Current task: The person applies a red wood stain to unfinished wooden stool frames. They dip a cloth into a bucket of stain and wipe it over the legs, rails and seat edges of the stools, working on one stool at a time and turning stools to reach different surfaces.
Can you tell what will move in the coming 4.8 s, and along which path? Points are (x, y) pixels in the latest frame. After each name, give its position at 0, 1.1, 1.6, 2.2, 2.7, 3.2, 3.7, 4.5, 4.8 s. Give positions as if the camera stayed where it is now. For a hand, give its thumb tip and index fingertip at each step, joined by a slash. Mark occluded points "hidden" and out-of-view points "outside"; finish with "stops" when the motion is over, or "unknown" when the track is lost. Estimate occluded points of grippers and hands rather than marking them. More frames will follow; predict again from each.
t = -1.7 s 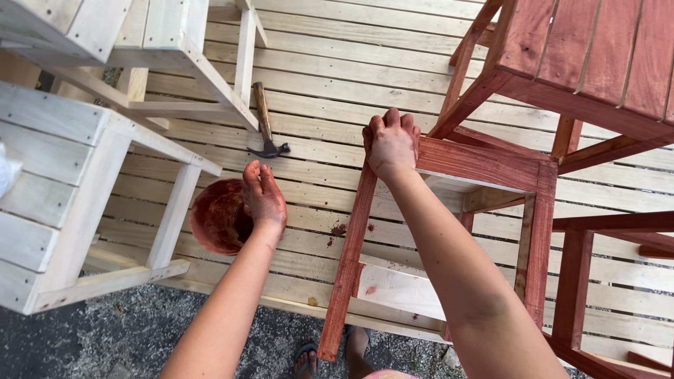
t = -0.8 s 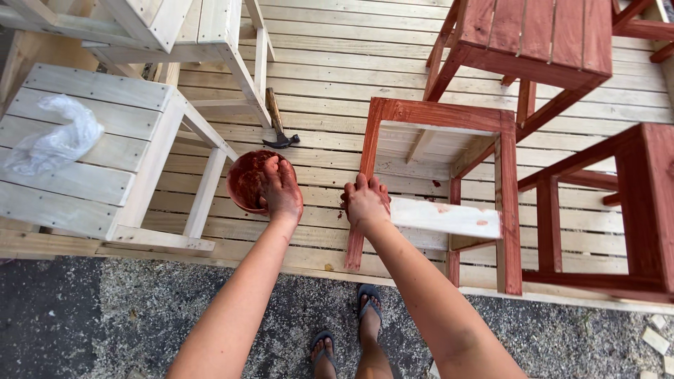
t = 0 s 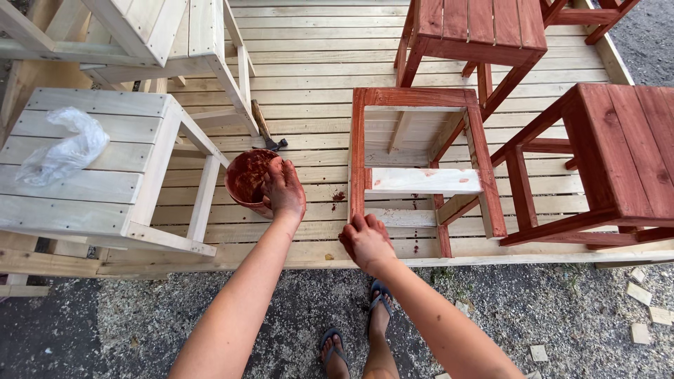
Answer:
red stain-soaked cloth: (358, 234) (415, 182) (498, 172) (369, 180) (447, 184) (502, 172) (474, 187) (367, 188) (416, 186)
left hand: (290, 163)/(283, 161) (311, 151)/(303, 154) (323, 145)/(316, 147) (308, 146)/(301, 150) (322, 139)/(317, 144) (323, 132)/(317, 137) (320, 124)/(318, 131) (314, 125)/(312, 132) (328, 127)/(325, 134)
right hand: (342, 239)/(348, 233) (410, 183)/(408, 172) (481, 172)/(481, 163) (349, 178)/(356, 173) (430, 176)/(438, 175) (481, 169)/(503, 152) (453, 180)/(467, 177) (350, 189)/(356, 186) (402, 183)/(410, 180)

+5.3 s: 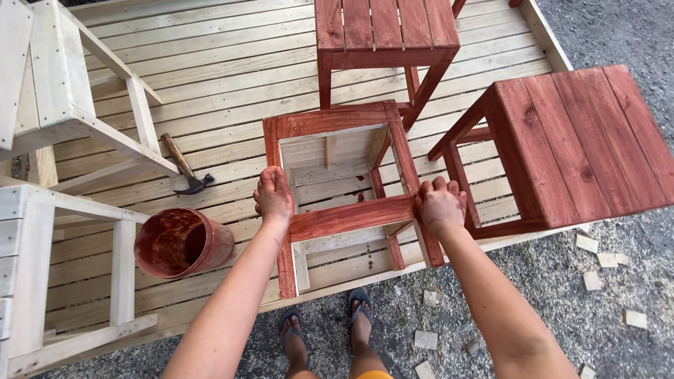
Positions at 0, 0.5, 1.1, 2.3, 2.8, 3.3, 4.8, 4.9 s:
red stain-soaked cloth: (434, 201) (409, 121) (398, 126) (455, 243) (421, 139) (397, 111) (451, 251) (453, 230)
left hand: (281, 168)/(278, 169) (287, 164)/(278, 162) (278, 156)/(269, 154) (269, 182)/(262, 177) (261, 173)/(256, 172) (253, 174)/(250, 173) (267, 193)/(265, 190) (261, 194)/(259, 191)
right hand: (417, 199)/(425, 192) (396, 121)/(401, 114) (386, 134)/(390, 121) (439, 241)/(445, 233) (401, 135)/(414, 126) (383, 113)/(387, 105) (439, 259)/(435, 243) (441, 231)/(439, 217)

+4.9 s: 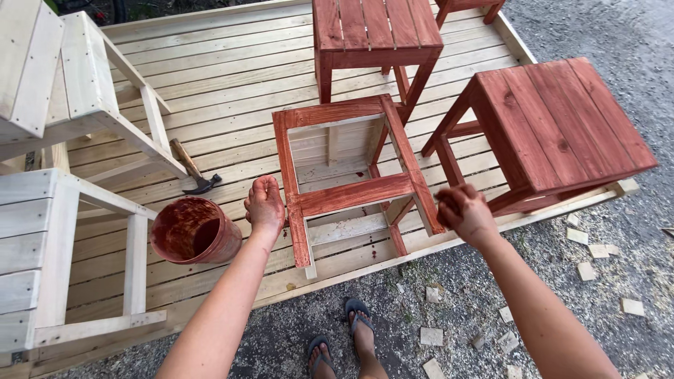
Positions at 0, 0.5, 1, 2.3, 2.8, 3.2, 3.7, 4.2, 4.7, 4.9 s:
red stain-soaked cloth: (453, 207) (421, 186) (342, 201) (320, 232) (323, 262) (315, 237) (319, 265) (337, 256) (310, 239) (321, 241)
left hand: (275, 181)/(272, 181) (248, 185)/(246, 187) (235, 196)/(234, 197) (292, 226)/(280, 219) (283, 228)/(274, 225) (282, 229)/(277, 225) (278, 231)/(276, 229) (274, 226)/(273, 220) (286, 225)/(282, 222) (286, 225)/(282, 222)
right hand: (442, 208)/(439, 197) (404, 184)/(415, 170) (326, 204)/(331, 195) (324, 213)/(315, 217) (318, 252)/(312, 250) (312, 219)/(310, 225) (314, 265)/(311, 255) (335, 243)/(328, 246) (306, 224)/(302, 228) (321, 223)/(314, 226)

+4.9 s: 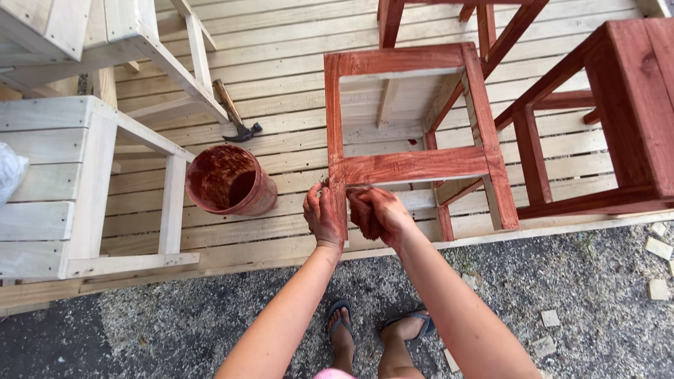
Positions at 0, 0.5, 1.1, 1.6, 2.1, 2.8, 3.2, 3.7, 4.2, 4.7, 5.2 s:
red stain-soaked cloth: (363, 214) (376, 199) (461, 186) (400, 199) (360, 212) (357, 212) (360, 206) (438, 197) (463, 192) (395, 205) (394, 194)
left hand: (326, 190)/(321, 185) (326, 191)/(316, 188) (327, 182)/(312, 174) (327, 179)/(328, 169) (337, 182)/(330, 170) (335, 182)/(330, 172) (337, 181)/(328, 172) (338, 183)/(322, 171) (342, 186)/(329, 175) (351, 196)/(339, 184) (346, 194)/(335, 181)
right hand: (366, 193)/(357, 195) (384, 185)/(379, 181) (487, 174)/(479, 160) (413, 187)/(407, 184) (356, 193)/(352, 191) (356, 195)/(349, 197) (373, 192)/(362, 189) (451, 183)/(444, 179) (489, 177)/(477, 168) (421, 191)/(411, 188) (388, 191)/(393, 176)

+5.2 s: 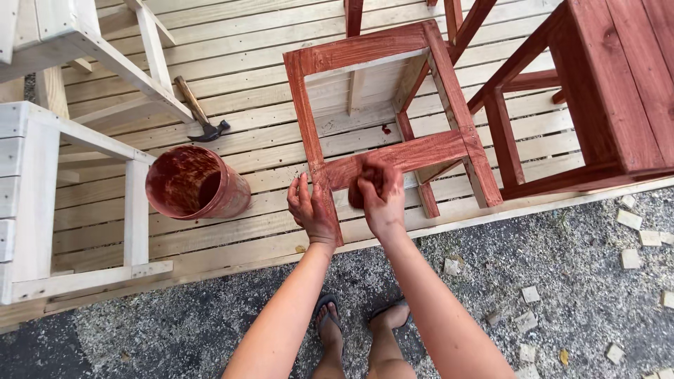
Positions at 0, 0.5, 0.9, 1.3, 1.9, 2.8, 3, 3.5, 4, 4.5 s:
red stain-soaked cloth: (365, 185) (337, 179) (433, 148) (456, 142) (458, 141) (478, 172) (465, 165) (491, 202) (488, 152) (473, 153)
left hand: (317, 188)/(306, 175) (314, 194)/(297, 180) (319, 187)/(296, 174) (322, 181)/(295, 169) (326, 181)/(299, 170) (331, 177)/(303, 169) (332, 176)/(304, 169) (331, 176)/(303, 170) (375, 149)/(355, 135) (414, 132)/(392, 114)
right hand: (360, 182)/(363, 167) (328, 191)/(322, 177) (413, 151)/(415, 142) (445, 148)/(445, 130) (460, 159)/(457, 127) (470, 188)/(463, 185) (456, 178)/(455, 179) (480, 219)/(479, 219) (482, 152)/(490, 128) (455, 163)/(464, 122)

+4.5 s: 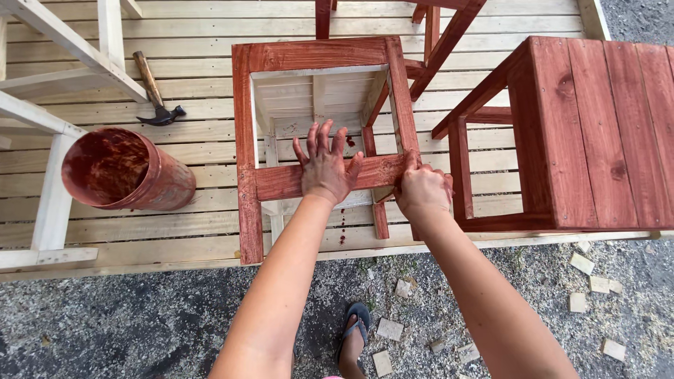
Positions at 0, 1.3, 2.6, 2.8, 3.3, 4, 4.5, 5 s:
red stain-soaked cloth: (419, 184) (400, 54) (442, 178) (420, 161) (314, 173) (263, 167) (283, 257) (371, 122)
left hand: (360, 154)/(342, 131) (360, 162)/(339, 133) (235, 151)/(223, 144) (220, 157)/(232, 157) (216, 160)/(241, 165) (164, 166)/(196, 169) (176, 146)/(207, 150) (220, 108)/(231, 112)
right hand: (400, 191)/(414, 151) (384, 54)/(387, 47) (443, 173)/(443, 154) (409, 153)/(415, 137) (292, 173)/(307, 159) (246, 178)/(250, 159) (280, 268)/(267, 250) (391, 104)/(377, 102)

